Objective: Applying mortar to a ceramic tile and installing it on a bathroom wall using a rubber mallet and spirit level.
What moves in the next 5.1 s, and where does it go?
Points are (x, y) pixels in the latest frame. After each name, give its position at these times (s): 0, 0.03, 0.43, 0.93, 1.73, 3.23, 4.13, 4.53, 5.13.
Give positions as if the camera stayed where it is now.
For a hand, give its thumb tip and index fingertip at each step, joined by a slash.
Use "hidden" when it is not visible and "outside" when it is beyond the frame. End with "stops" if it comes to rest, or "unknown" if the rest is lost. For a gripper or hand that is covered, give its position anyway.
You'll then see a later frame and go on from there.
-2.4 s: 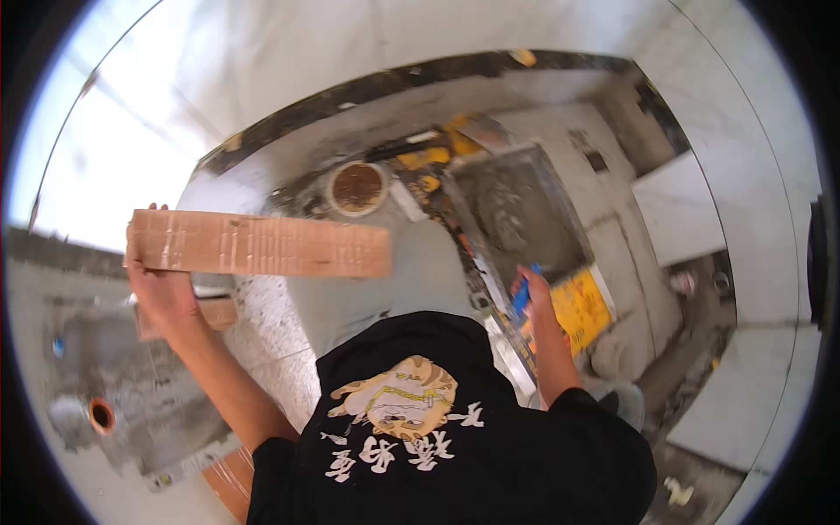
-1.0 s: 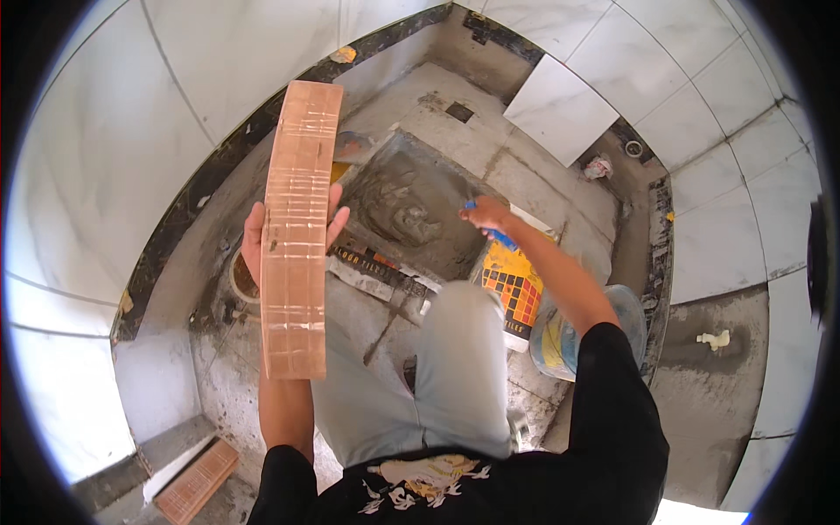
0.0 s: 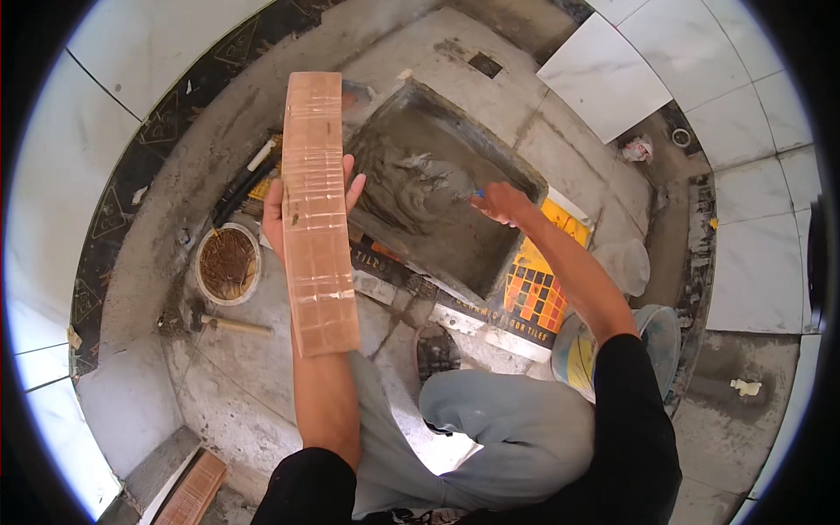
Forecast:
long narrow ceramic tile with terracotta back: (316, 210) (315, 212) (308, 218) (312, 213) (293, 223) (310, 208) (306, 219) stops
pointed trowel with blue handle: (462, 190) (461, 188) (471, 185) (475, 199) (438, 246) (448, 243) (432, 185) (437, 209) (442, 200)
left hand: (278, 182)/(312, 147) (278, 182)/(312, 147) (269, 185)/(306, 150) (276, 185)/(309, 149) (255, 193)/(289, 159) (275, 182)/(308, 152) stops
right hand: (460, 206)/(483, 215) (460, 202)/(482, 212) (475, 192)/(493, 195) (472, 210)/(488, 213) (439, 240)/(453, 259) (444, 260)/(476, 272) (452, 204)/(467, 206) (449, 230)/(462, 235) (449, 212)/(470, 222)

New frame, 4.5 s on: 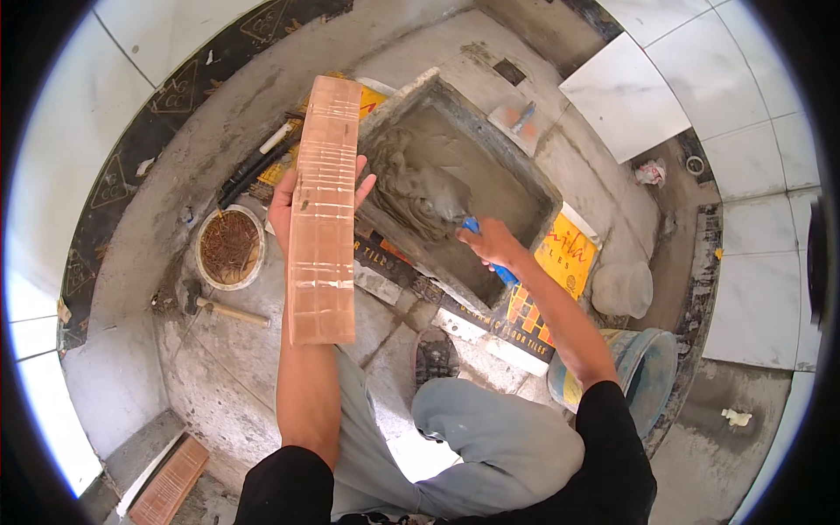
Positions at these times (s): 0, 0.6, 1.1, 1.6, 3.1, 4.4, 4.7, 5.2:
long narrow ceramic tile with terracotta back: (323, 207) (324, 204) (331, 205) (352, 202) (404, 230) (406, 233) (418, 235) (435, 243)
pointed trowel with blue handle: (454, 213) (460, 203) (491, 204) (453, 206) (522, 186) (521, 209) (485, 165) (502, 160)
left hand: (294, 169)/(332, 143) (293, 168)/(330, 140) (302, 169)/(337, 142) (319, 168)/(362, 144) (375, 190)/(423, 190) (380, 191)/(424, 199) (392, 192)/(438, 201) (408, 193)/(458, 201)
right hand: (464, 235)/(476, 241) (466, 217)/(485, 229) (499, 215)/(513, 217) (465, 205)/(473, 227) (514, 227)/(519, 226) (536, 214)/(537, 222) (513, 182)/(511, 195) (501, 199)/(512, 173)

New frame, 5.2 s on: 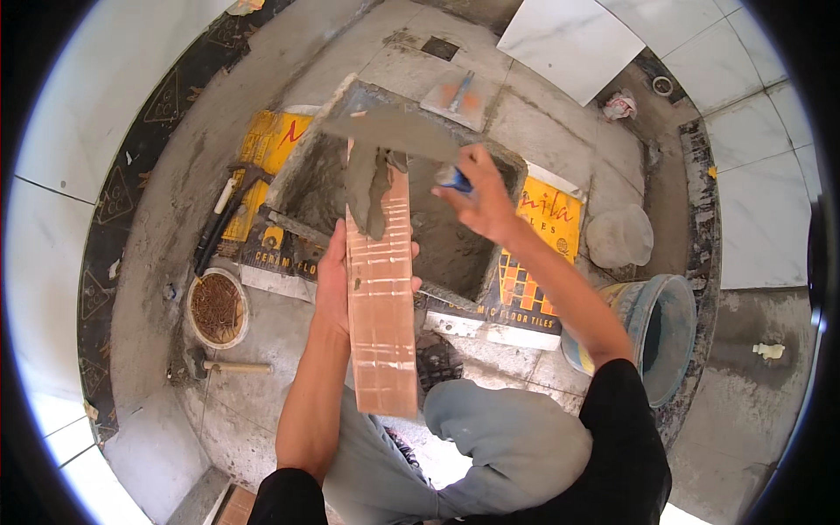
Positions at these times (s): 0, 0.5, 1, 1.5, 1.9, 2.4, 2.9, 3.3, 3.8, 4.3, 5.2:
long narrow ceramic tile with terracotta back: (379, 262) (363, 251) (384, 249) (391, 258) (382, 257) (372, 245) (353, 215) (360, 221) (380, 229) (411, 247) (381, 222)
pointed trowel with blue handle: (433, 150) (480, 194) (444, 164) (429, 138) (458, 142) (458, 190) (471, 212) (452, 199) (467, 123) (432, 110) (470, 166)
left hand: (338, 221)/(391, 211) (317, 213)/(376, 199) (341, 217)/(391, 209) (354, 224)/(399, 221) (346, 224)/(395, 220) (336, 211)/(383, 210) (317, 179)/(355, 178) (321, 180)/(357, 177) (342, 193)/(386, 186) (375, 209)/(417, 213) (345, 190)/(391, 189)
right hand: (443, 191)/(445, 160) (474, 222)/(486, 208) (492, 199)/(486, 163) (469, 150)/(460, 126) (486, 142)/(487, 133) (478, 177)/(476, 187) (494, 213)/(492, 203) (471, 224)/(473, 207) (483, 149)/(491, 132) (466, 127)/(451, 114) (491, 157)/(513, 167)

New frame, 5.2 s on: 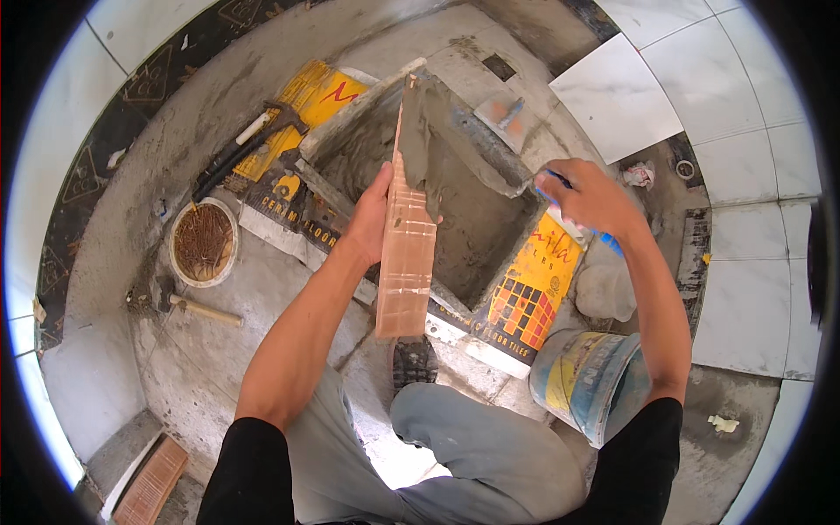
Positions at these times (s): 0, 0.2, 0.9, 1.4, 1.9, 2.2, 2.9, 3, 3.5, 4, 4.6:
long narrow ceramic tile with terracotta back: (409, 206) (407, 196) (406, 192) (401, 184) (398, 178) (388, 179) (354, 182) (358, 183) (344, 184) (342, 179) (367, 162)
pointed trowel with blue handle: (517, 181) (509, 208) (529, 186) (511, 210) (484, 257) (463, 271) (473, 173) (479, 161) (465, 182) (449, 189) (493, 239)
left hand: (386, 163)/(429, 178) (378, 157)/(420, 167) (375, 153)/(421, 165) (368, 143)/(411, 146) (363, 136)/(408, 134) (351, 135)/(395, 129) (327, 134)/(365, 127) (327, 136)/(366, 130) (312, 133)/(349, 123) (304, 135)/(348, 122) (320, 133)/(353, 113)
right hand: (541, 179)/(554, 195) (534, 207)/(546, 214) (555, 185)/(571, 196) (541, 221)/(550, 217) (523, 264)/(529, 245) (501, 297)/(506, 276) (485, 199)/(495, 190) (479, 191)/(488, 180) (474, 207)/(484, 197) (467, 209)/(473, 207) (501, 294)/(511, 263)

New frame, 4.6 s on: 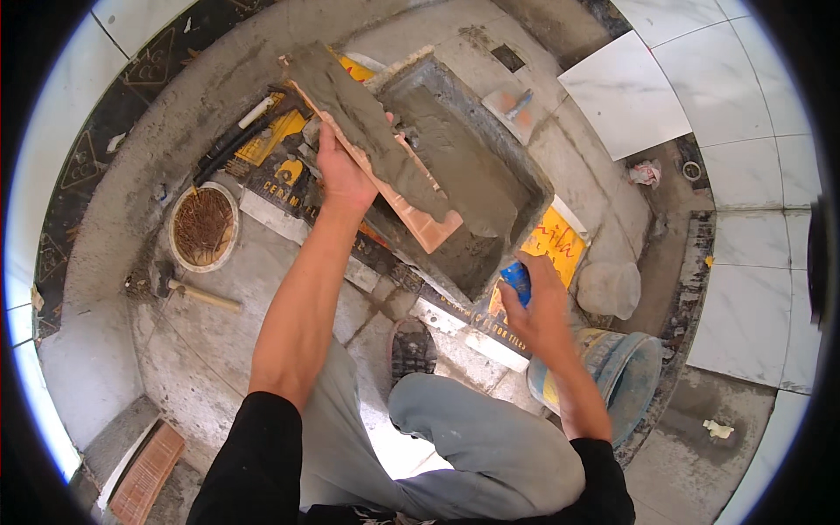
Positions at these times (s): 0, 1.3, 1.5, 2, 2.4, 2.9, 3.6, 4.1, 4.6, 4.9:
long narrow ceramic tile with terracotta back: (371, 148) (389, 156) (389, 158) (382, 162) (391, 177) (405, 193) (398, 184) (411, 201) (394, 184) (359, 166)
pointed trowel with blue handle: (497, 231) (507, 272) (513, 261) (521, 249) (502, 209) (499, 147) (486, 231) (475, 181) (482, 247) (508, 231)
left hand: (324, 118)/(359, 98) (350, 114)/(395, 106) (347, 115)/(391, 104) (341, 117)/(383, 104) (359, 127)/(401, 121) (378, 145)/(414, 146) (371, 133)/(405, 135) (390, 146)/(423, 149) (369, 130)/(402, 131) (325, 117)/(357, 110)
right hand: (504, 287)/(515, 256) (557, 277)/(553, 251) (561, 280)/(559, 253) (559, 273)/(561, 244) (527, 248)/(535, 219) (521, 179)/(530, 159) (515, 251)/(518, 233) (487, 212)/(497, 200) (522, 249)/(521, 236) (536, 246)/(538, 229)

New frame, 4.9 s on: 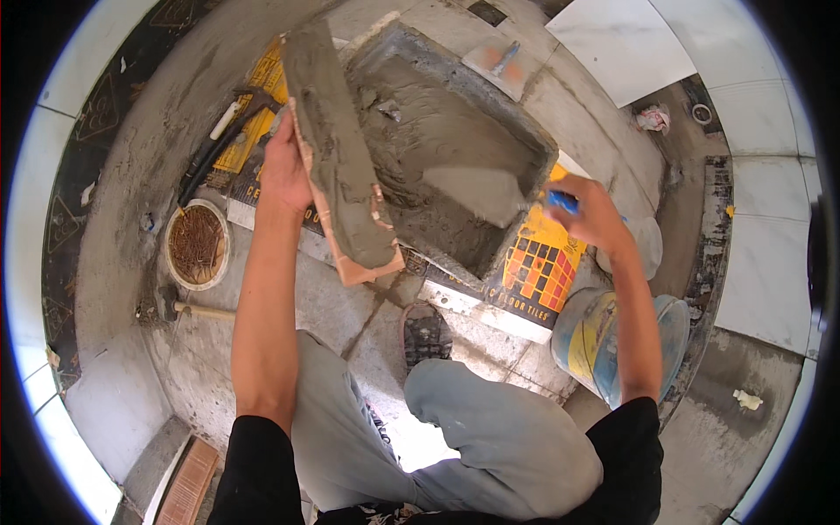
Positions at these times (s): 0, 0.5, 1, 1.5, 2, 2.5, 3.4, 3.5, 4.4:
long narrow ceramic tile with terracotta back: (337, 154) (322, 164) (322, 150) (320, 141) (337, 134) (361, 140) (360, 142) (361, 141) (365, 151)
pointed trowel with blue handle: (512, 198) (441, 125) (477, 127) (477, 149) (492, 190) (506, 187) (520, 231) (531, 231) (523, 224)
left hand: (290, 110)/(323, 95) (288, 117)/(319, 102) (275, 115)/(309, 93) (271, 117)/(312, 93) (283, 119)/(317, 90) (307, 110)/(355, 90) (305, 110)/(349, 89) stops
right hand: (544, 212)/(545, 192) (471, 140)/(473, 124) (487, 147)/(494, 132) (501, 179)/(507, 160) (517, 248)/(525, 211) (558, 217)/(554, 182) (577, 246)/(572, 214) (583, 253)/(578, 220) (571, 241)/(572, 214)

